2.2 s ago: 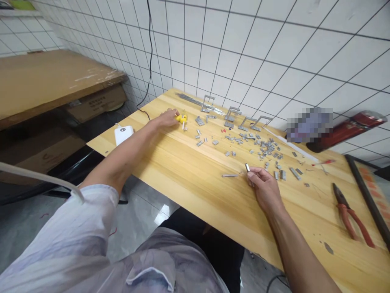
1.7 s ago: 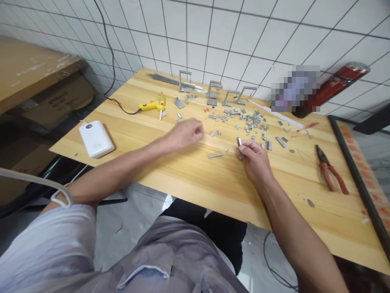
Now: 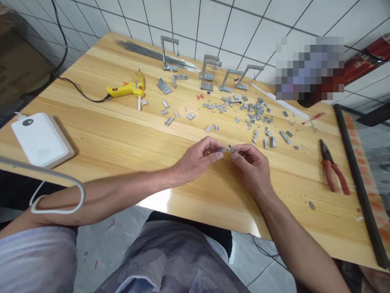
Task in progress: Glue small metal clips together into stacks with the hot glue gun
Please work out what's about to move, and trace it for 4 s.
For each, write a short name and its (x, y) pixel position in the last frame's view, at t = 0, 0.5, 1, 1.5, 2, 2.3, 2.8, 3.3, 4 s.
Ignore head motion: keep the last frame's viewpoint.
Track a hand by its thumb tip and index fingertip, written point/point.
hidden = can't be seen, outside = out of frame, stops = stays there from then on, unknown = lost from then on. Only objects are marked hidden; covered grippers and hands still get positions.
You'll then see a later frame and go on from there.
right hand: (230, 153)/(231, 150) (228, 154)/(230, 152) (228, 155)/(229, 152) (227, 156)/(229, 152) (227, 156)/(229, 153) (227, 156)/(229, 153) (228, 157)/(229, 154) (228, 158)/(228, 155) (227, 159)/(227, 157)

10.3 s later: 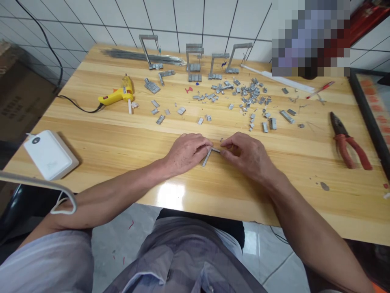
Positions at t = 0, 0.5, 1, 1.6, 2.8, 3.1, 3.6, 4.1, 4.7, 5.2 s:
left hand: (210, 146)/(211, 148) (209, 146)/(211, 148) (209, 146)/(211, 148) (208, 138)/(209, 144) (207, 144)/(206, 150) (208, 147)/(207, 150) (209, 147)/(207, 151) (209, 144)/(207, 151) (207, 148)/(206, 153) (208, 149)/(206, 153)
right hand: (223, 150)/(221, 149) (220, 151)/(218, 153) (227, 154)/(224, 153) (225, 149)/(221, 152) (224, 152)/(220, 154) (223, 146)/(223, 148) (239, 128)/(237, 135) (240, 130)/(237, 135) (238, 131)/(236, 133) (237, 132)/(233, 135)

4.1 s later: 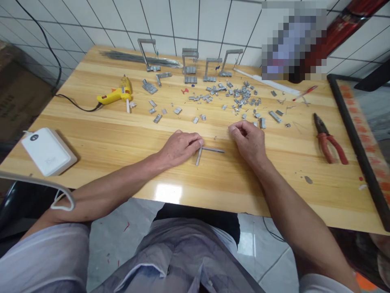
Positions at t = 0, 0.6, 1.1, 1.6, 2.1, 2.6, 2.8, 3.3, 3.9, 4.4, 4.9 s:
left hand: (203, 142)/(202, 149) (202, 146)/(200, 150) (203, 146)/(201, 150) (202, 146)/(202, 153) (203, 145)/(202, 152) (204, 145)/(202, 150) (204, 146)/(203, 147) (198, 167)/(204, 151) stops

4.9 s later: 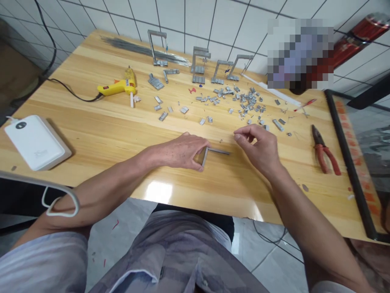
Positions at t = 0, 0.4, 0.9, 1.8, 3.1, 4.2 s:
gray metal staple strip: (219, 151) (221, 147) (222, 152) (242, 134) (240, 137) (237, 139)
gray metal staple strip: (204, 157) (208, 153) (208, 156) (240, 126) (240, 127) (240, 133)
left hand: (202, 168)/(207, 153) (204, 162)/(216, 148) (200, 160)/(221, 152) (207, 149)/(216, 129) (206, 153)/(212, 144) (209, 150)/(214, 146)
right hand: (237, 135)/(234, 137) (230, 148)/(223, 144) (228, 154)/(223, 154) (237, 138)/(239, 137) (237, 141)/(236, 139) (235, 142)/(239, 143)

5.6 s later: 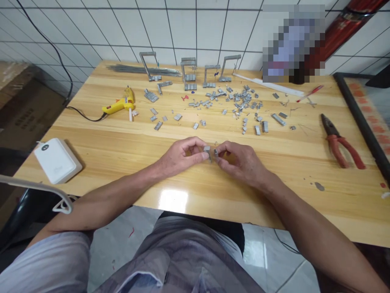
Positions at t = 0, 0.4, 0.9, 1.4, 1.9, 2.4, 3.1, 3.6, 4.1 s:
yellow hot glue gun: (120, 105) (120, 105) (120, 105) (120, 105) (120, 105) (120, 105) (123, 105) (126, 100) (157, 91)
gray metal staple strip: (217, 152) (218, 147) (219, 146) (212, 156) (211, 155) (224, 142) (223, 140) (220, 142) (227, 135)
gray metal staple strip: (207, 151) (204, 160) (198, 163) stops
left hand: (209, 156)/(208, 152) (207, 155)/(208, 151) (201, 153)/(203, 150) (211, 159)/(211, 152) (209, 157)/(208, 155) (204, 142)/(195, 144) (114, 105)/(115, 100) (123, 109)/(118, 98) (156, 104)/(153, 108)
right hand: (217, 158)/(216, 158) (220, 152)/(218, 153) (219, 150)/(217, 149) (212, 161)/(212, 161) (209, 158)/(211, 158) (222, 144)/(223, 145) (223, 143)/(224, 143) (220, 146)/(221, 144) (227, 139)/(226, 135)

